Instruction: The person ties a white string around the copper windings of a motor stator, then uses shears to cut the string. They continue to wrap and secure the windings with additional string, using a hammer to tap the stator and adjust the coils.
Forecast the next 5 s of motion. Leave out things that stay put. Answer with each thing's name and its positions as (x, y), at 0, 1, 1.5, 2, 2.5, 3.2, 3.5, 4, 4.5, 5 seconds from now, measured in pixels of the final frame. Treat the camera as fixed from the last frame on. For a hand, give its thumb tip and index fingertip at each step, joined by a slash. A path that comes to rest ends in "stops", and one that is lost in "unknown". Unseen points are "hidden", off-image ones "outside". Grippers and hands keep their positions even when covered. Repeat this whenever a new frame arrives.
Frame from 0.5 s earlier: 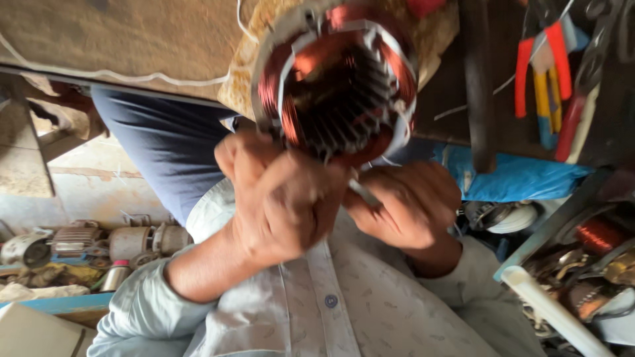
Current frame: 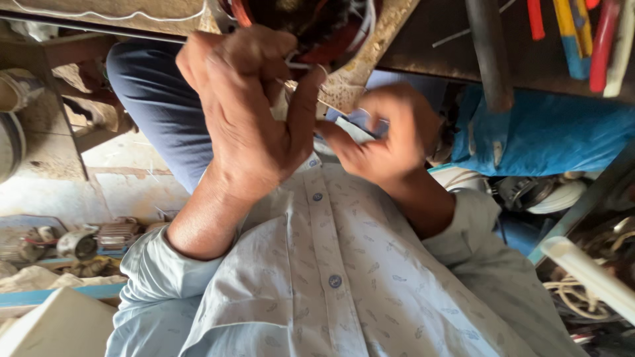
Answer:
motor stator with copper windings: (303, 18) (288, 5) outside outside outside outside (278, 15) (296, 17) (290, 21) outside
white tying string: (332, 107) (318, 97) (349, 116) (375, 117) (376, 121) (311, 118) (274, 99) (287, 94) (302, 88) (300, 111)
left hand: (316, 67)/(280, 37) (312, 61)/(274, 30) (300, 61)/(272, 34) (284, 69)/(243, 41) (293, 68)/(276, 32) (265, 58)/(232, 29) (268, 78)/(240, 42) (289, 77)/(262, 47) (282, 67)/(268, 44) (295, 100)/(293, 94)
right hand: (326, 114)/(366, 109) (333, 120)/(343, 117) (437, 203)/(446, 186) (419, 161)/(401, 156) (460, 173)/(478, 151) (315, 135)/(300, 130) (348, 131)/(341, 146) (383, 81)/(381, 127) (380, 101)/(375, 149) (327, 242)/(321, 210)

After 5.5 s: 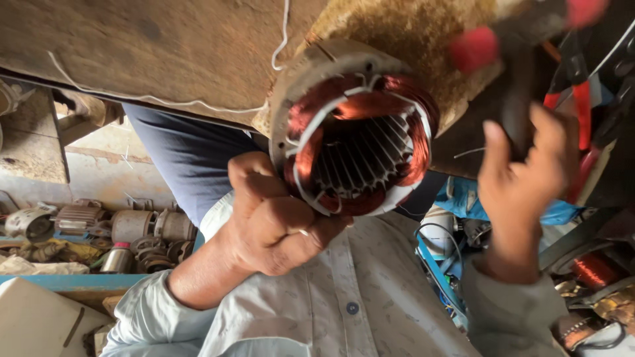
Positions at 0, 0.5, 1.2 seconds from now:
red-tipped hammer: (520, 69) (513, 239) (621, 168)
left hand: (342, 215)/(345, 222) (333, 220)/(335, 226) (333, 216)/(332, 234)
right hand: (498, 139)/(527, 129) (480, 258)/(466, 251) (565, 254)/(523, 212)

